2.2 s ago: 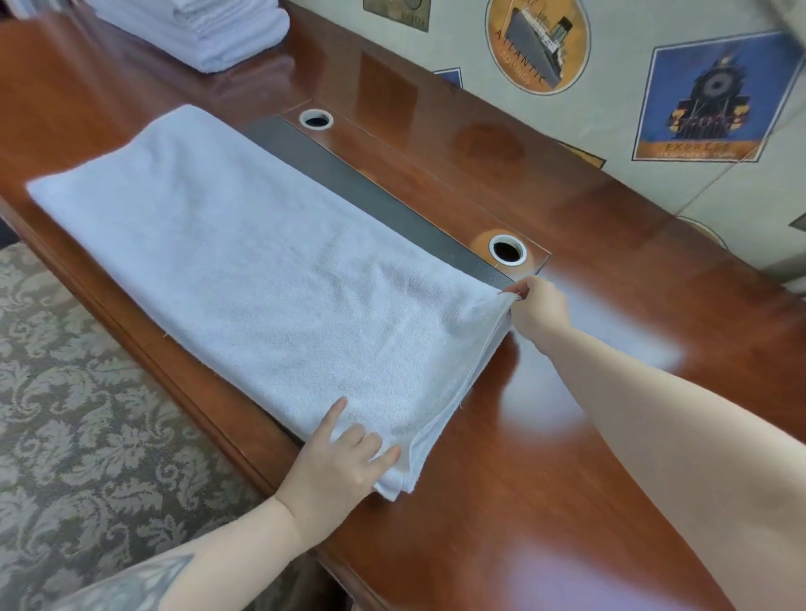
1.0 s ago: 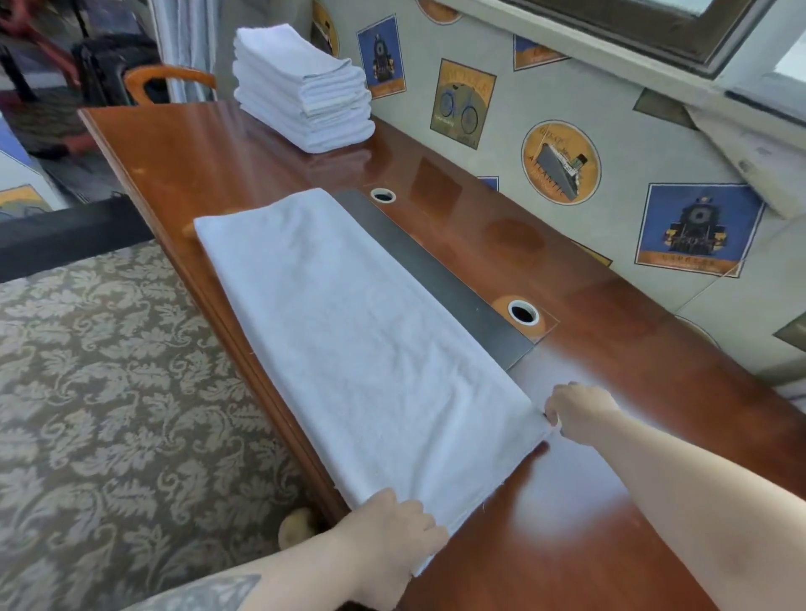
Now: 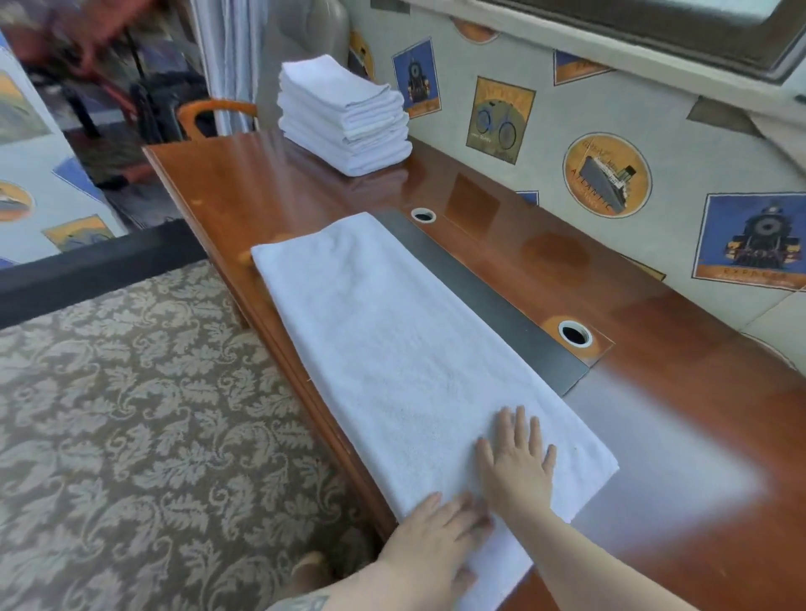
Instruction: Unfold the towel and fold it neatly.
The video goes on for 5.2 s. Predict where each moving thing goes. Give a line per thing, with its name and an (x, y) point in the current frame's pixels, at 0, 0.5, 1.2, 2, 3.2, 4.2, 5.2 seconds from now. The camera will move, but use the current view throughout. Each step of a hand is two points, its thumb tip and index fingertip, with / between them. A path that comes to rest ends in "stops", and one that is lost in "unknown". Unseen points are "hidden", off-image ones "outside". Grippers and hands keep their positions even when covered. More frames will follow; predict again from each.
white towel: (409, 372) (404, 342) (370, 318) (336, 255) (312, 225) (309, 212) (327, 259)
left hand: outside/(470, 562) (335, 402)/(352, 368) (277, 248)/(290, 245) (356, 217)/(350, 219) (307, 236)/(314, 239) (260, 235)/(258, 237) (360, 218)/(362, 220)
right hand: (487, 437)/(511, 408) (356, 373)/(382, 352) (252, 267)/(281, 255) (241, 249)/(253, 239) (322, 182)/(329, 188) (301, 206)/(305, 210) (230, 259)/(235, 250)

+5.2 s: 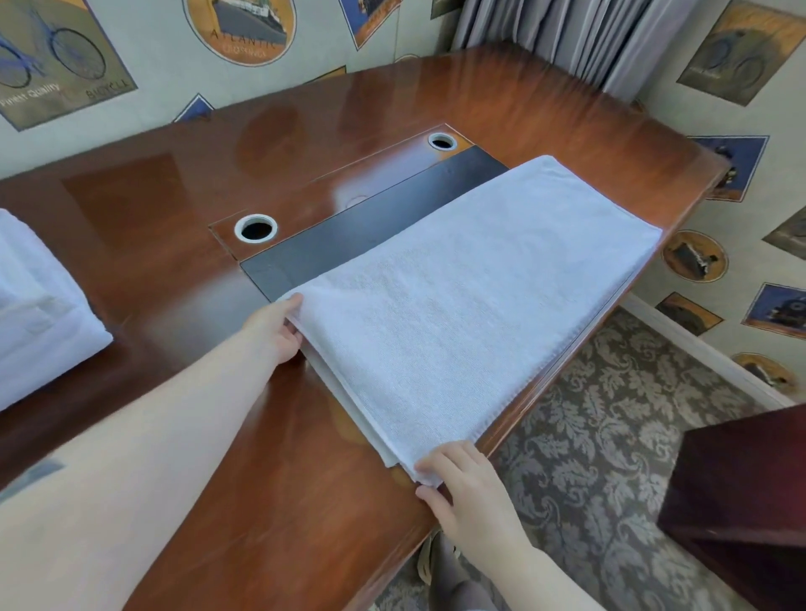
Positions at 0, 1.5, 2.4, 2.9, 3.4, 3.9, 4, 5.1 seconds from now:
white towel: (472, 302) (461, 299) (464, 306) (456, 316) (458, 318) (453, 294) (460, 292) (495, 264)
left hand: (308, 297)/(304, 297) (275, 281)/(289, 283) (342, 306)/(341, 291) (391, 336)/(378, 293) (351, 334)/(321, 301) (518, 301)/(504, 271) (544, 285)/(533, 255) (527, 174)/(538, 176)
right hand: (419, 497)/(420, 481) (398, 490)/(388, 521) (392, 494)/(400, 501) (364, 441)/(375, 423) (392, 452)/(392, 402) (532, 330)/(531, 296) (560, 306)/(562, 273) (616, 238)/(628, 231)

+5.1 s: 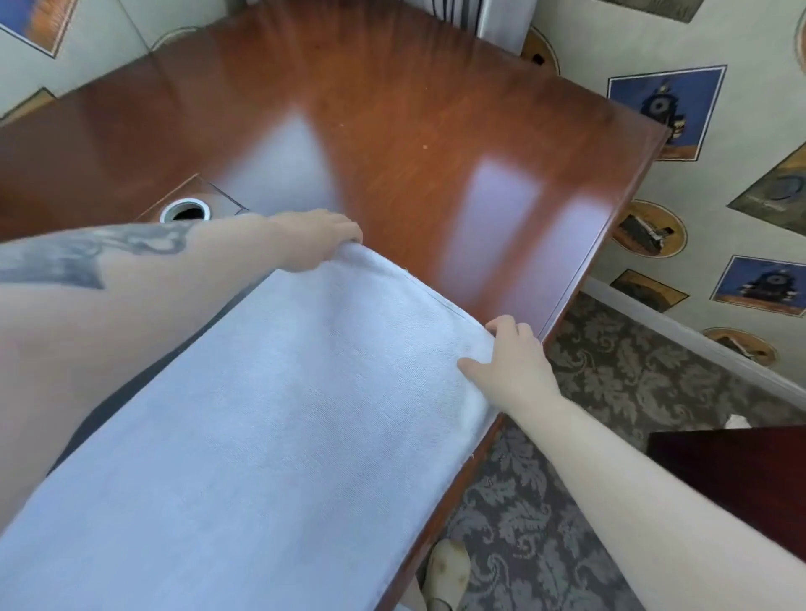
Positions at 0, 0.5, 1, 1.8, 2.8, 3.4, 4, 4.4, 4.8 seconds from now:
white towel: (258, 460) (199, 541) outside outside outside outside outside outside outside

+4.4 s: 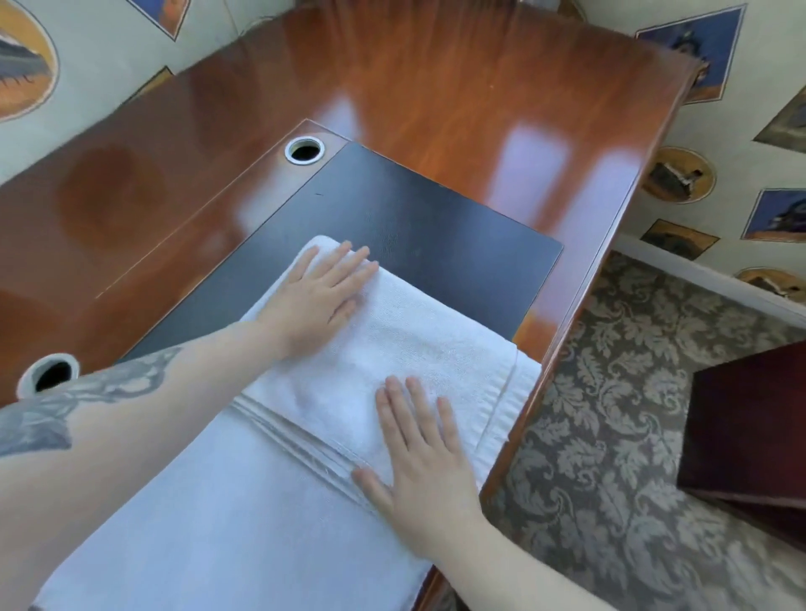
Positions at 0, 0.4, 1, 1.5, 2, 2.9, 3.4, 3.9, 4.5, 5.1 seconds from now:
white towel: (315, 435) (313, 446) (352, 400) (323, 469) (279, 519) (280, 510) (286, 498) (286, 509) (293, 515) (299, 540)
left hand: (354, 293)/(370, 258) (336, 310)/(378, 273) (363, 244)/(378, 215) (239, 308)/(291, 281) (99, 470)/(170, 455) (318, 465)/(309, 402) (316, 412)/(296, 358) (212, 412)/(185, 362) (153, 475)/(94, 440) (256, 463)/(266, 396)
right hand: (359, 465)/(385, 397) (443, 366)/(477, 324) (503, 297)/(507, 269) (462, 422)/(445, 379) outside (311, 552)/(350, 468) (330, 471)/(339, 407) (359, 503)/(411, 435) (368, 476)/(388, 408) outside

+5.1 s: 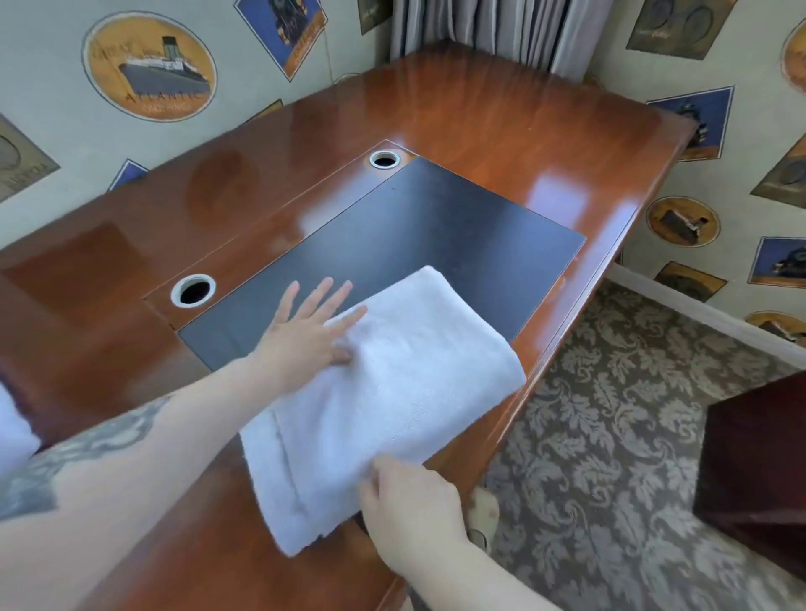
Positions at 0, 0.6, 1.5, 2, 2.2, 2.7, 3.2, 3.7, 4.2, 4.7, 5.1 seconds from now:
white towel: (384, 397) (369, 393) (381, 394) (374, 391) (365, 402) (361, 411) (356, 420) (360, 427) (363, 409) (376, 392) (377, 396)
left hand: (349, 352)/(363, 302) (281, 370)/(272, 396) (250, 327)/(256, 352) (263, 371)/(251, 390) (266, 444)/(253, 484) (260, 506)/(260, 516) (232, 511)/(223, 532) (216, 522)/(214, 533) (342, 413)/(309, 371) (341, 345)/(328, 313) (297, 347)/(277, 333)
right hand: (363, 466)/(379, 478) (455, 339)/(477, 348) (446, 275)/(459, 297) (475, 329)/(487, 350) (496, 381)/(496, 404) (505, 415)/(498, 427) (489, 460)/(488, 446) (490, 483)/(500, 457) (389, 426)/(392, 373) (359, 342)/(350, 311) (397, 311)/(397, 289)

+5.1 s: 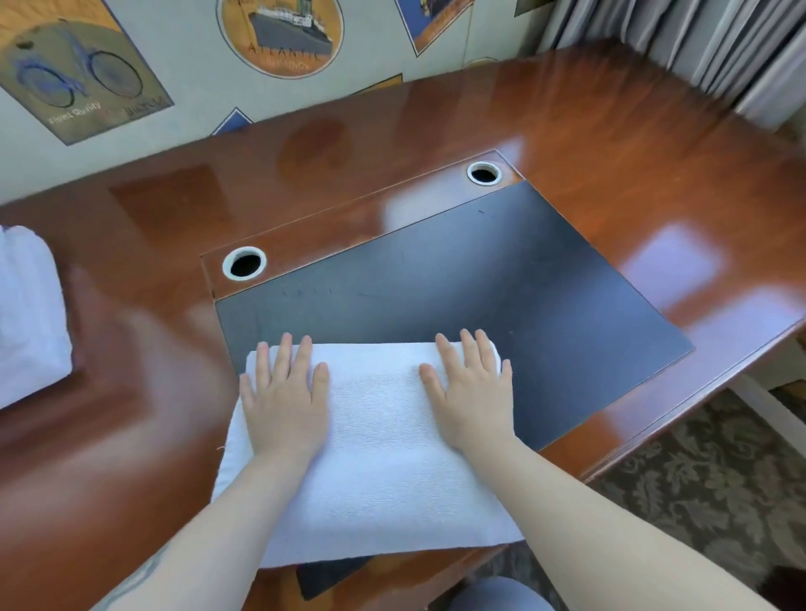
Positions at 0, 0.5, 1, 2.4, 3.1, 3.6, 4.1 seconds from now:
white towel: (375, 447) (380, 428) (379, 440) (408, 461) outside hidden hidden
left hand: (314, 365)/(303, 339) (346, 409)/(311, 365) (331, 450)/(305, 399) (357, 481)/(358, 478) outside unknown
right hand: (428, 364)/(441, 334) (421, 383)/(433, 337) (429, 444)/(430, 391) (467, 469)/(471, 448) outside/(57, 588) unknown

